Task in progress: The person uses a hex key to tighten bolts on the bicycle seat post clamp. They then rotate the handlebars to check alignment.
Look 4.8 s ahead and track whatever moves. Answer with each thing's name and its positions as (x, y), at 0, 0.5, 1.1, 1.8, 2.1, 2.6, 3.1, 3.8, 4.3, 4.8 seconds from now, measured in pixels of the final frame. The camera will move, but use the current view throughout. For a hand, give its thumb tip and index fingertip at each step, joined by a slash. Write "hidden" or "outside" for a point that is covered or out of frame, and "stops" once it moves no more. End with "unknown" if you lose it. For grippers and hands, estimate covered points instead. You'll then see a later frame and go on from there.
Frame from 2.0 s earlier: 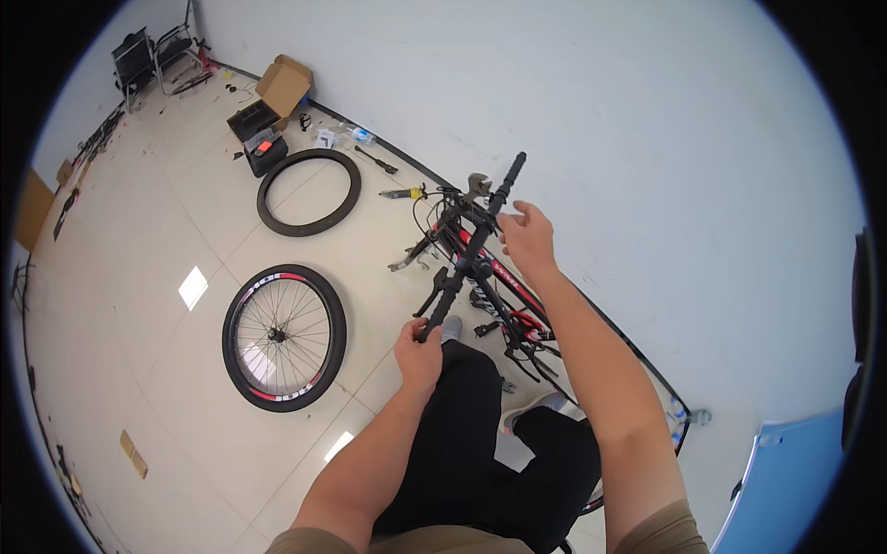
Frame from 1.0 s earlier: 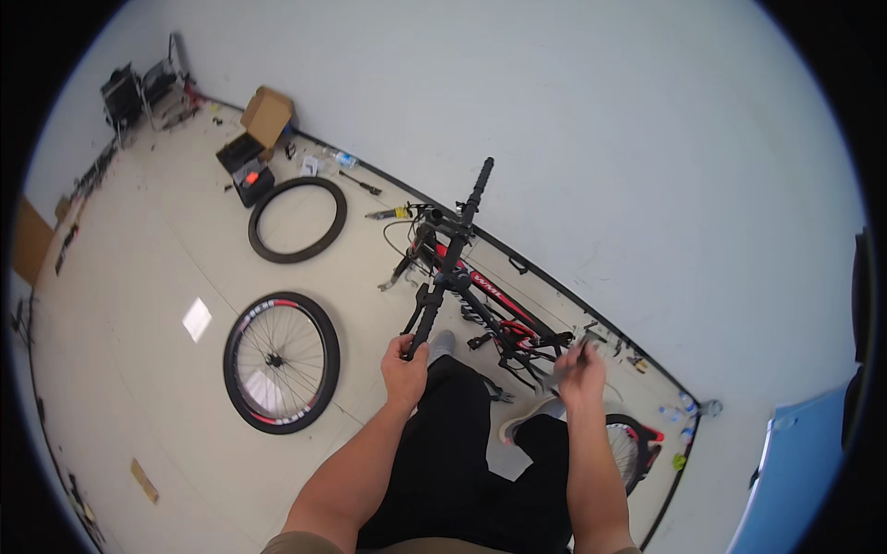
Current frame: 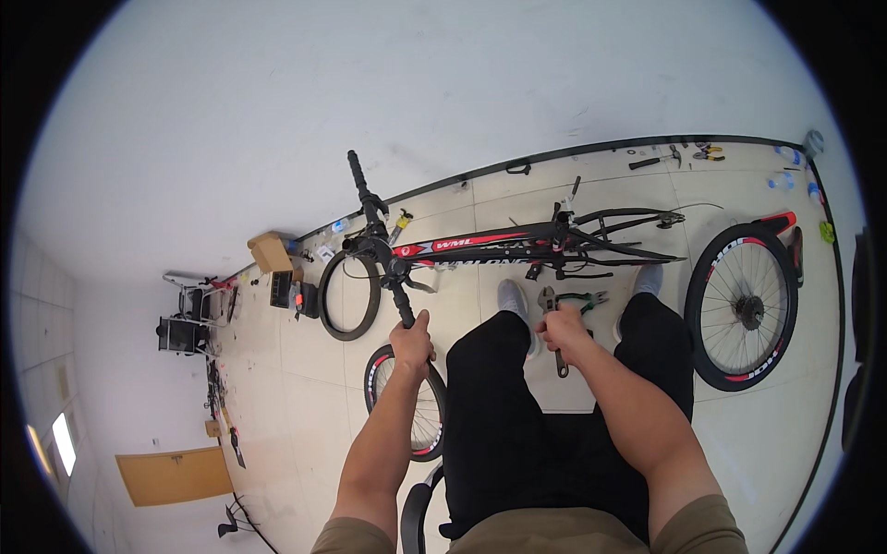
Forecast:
adjustable wrench: (554, 330) (555, 330) (552, 324) (552, 313) (545, 305) (549, 310) (550, 304) (548, 307) stops

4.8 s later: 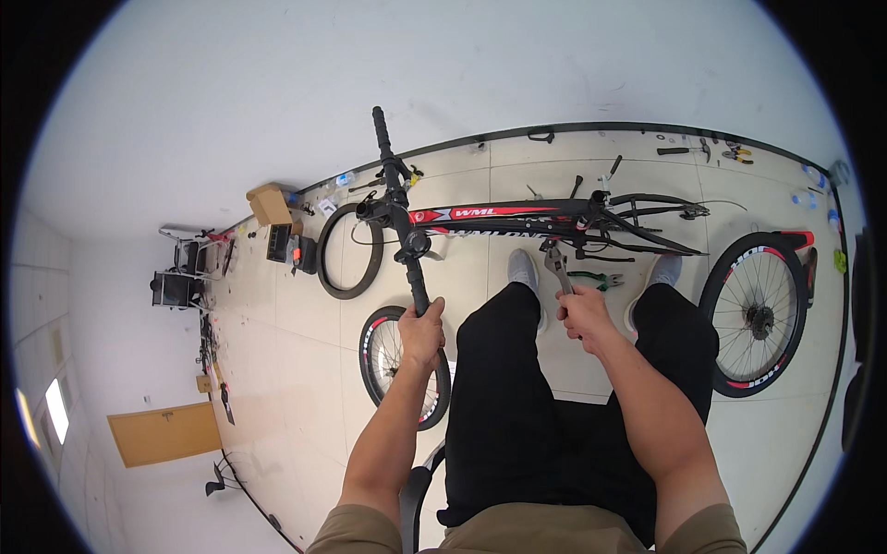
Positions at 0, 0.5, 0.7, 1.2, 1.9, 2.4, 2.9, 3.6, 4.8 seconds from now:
adjustable wrench: (564, 284) (559, 282) (572, 266) (597, 249) (596, 269) (592, 266) (591, 271) (599, 245) (761, 381)
left hand: (441, 299)/(436, 310) (442, 301)/(435, 310) (436, 293)/(434, 306) (422, 304)/(426, 313) (395, 261)/(391, 260) (414, 232)/(415, 220) (418, 241)/(416, 227) (444, 314)/(423, 300) (444, 282)/(440, 278)
right hand: (563, 302)/(558, 302) (558, 300)/(553, 305) (567, 282)/(560, 288) (586, 260)/(583, 262) (593, 272)/(585, 271) (590, 277)/(584, 276) (589, 278)/(584, 276) (598, 269)/(592, 264) (760, 378)/(764, 389)

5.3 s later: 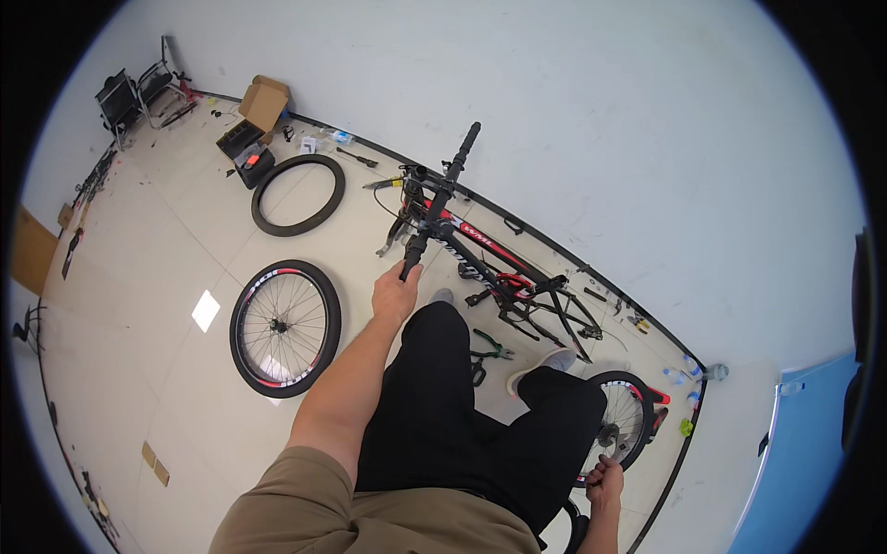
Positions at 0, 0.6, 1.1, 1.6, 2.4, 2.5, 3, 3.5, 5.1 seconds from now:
adjustable wrench: (607, 454) (605, 454) (605, 453) (603, 455) (602, 455) (601, 455) (601, 451) (596, 458) (576, 460)
black and red bicycle frame with handlebar: (485, 258) (481, 256) (484, 255) (485, 254) (487, 256) (486, 256) (489, 260) (498, 263) (507, 268)
left hand: (420, 268)/(408, 263) (423, 269)/(412, 266) (423, 268)/(410, 266) (421, 268)/(409, 266) (422, 269)/(410, 265) (420, 268)/(409, 266) (419, 268)/(408, 265) (418, 265)/(409, 267) (407, 227)/(406, 228)
right hand: (603, 456)/(609, 464) (599, 460)/(603, 466) (597, 461)/(601, 465) (594, 464)/(594, 463) (591, 467)/(591, 463) (591, 467)/(591, 463) (590, 467)/(589, 465) (589, 467)/(588, 468) (568, 468)/(567, 467)

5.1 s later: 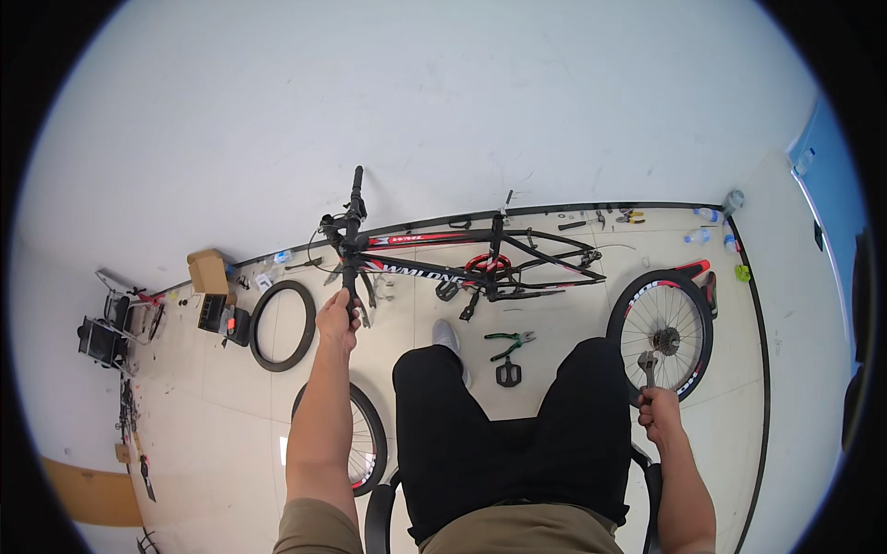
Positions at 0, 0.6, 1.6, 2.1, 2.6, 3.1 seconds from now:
adjustable wrench: (649, 378) (646, 386) (657, 360) (594, 390) (559, 416) (563, 444)
left hand: (345, 288)/(348, 290) (346, 279)/(339, 273) (338, 317)/(311, 312) (506, 489)/(507, 477) (504, 507)/(509, 499) (509, 516)/(509, 491)
right hand: (646, 392)/(644, 391) (643, 397)/(643, 399) (648, 379)/(646, 381) (573, 401)/(577, 420) (542, 442)/(536, 438) (554, 480)/(548, 473)

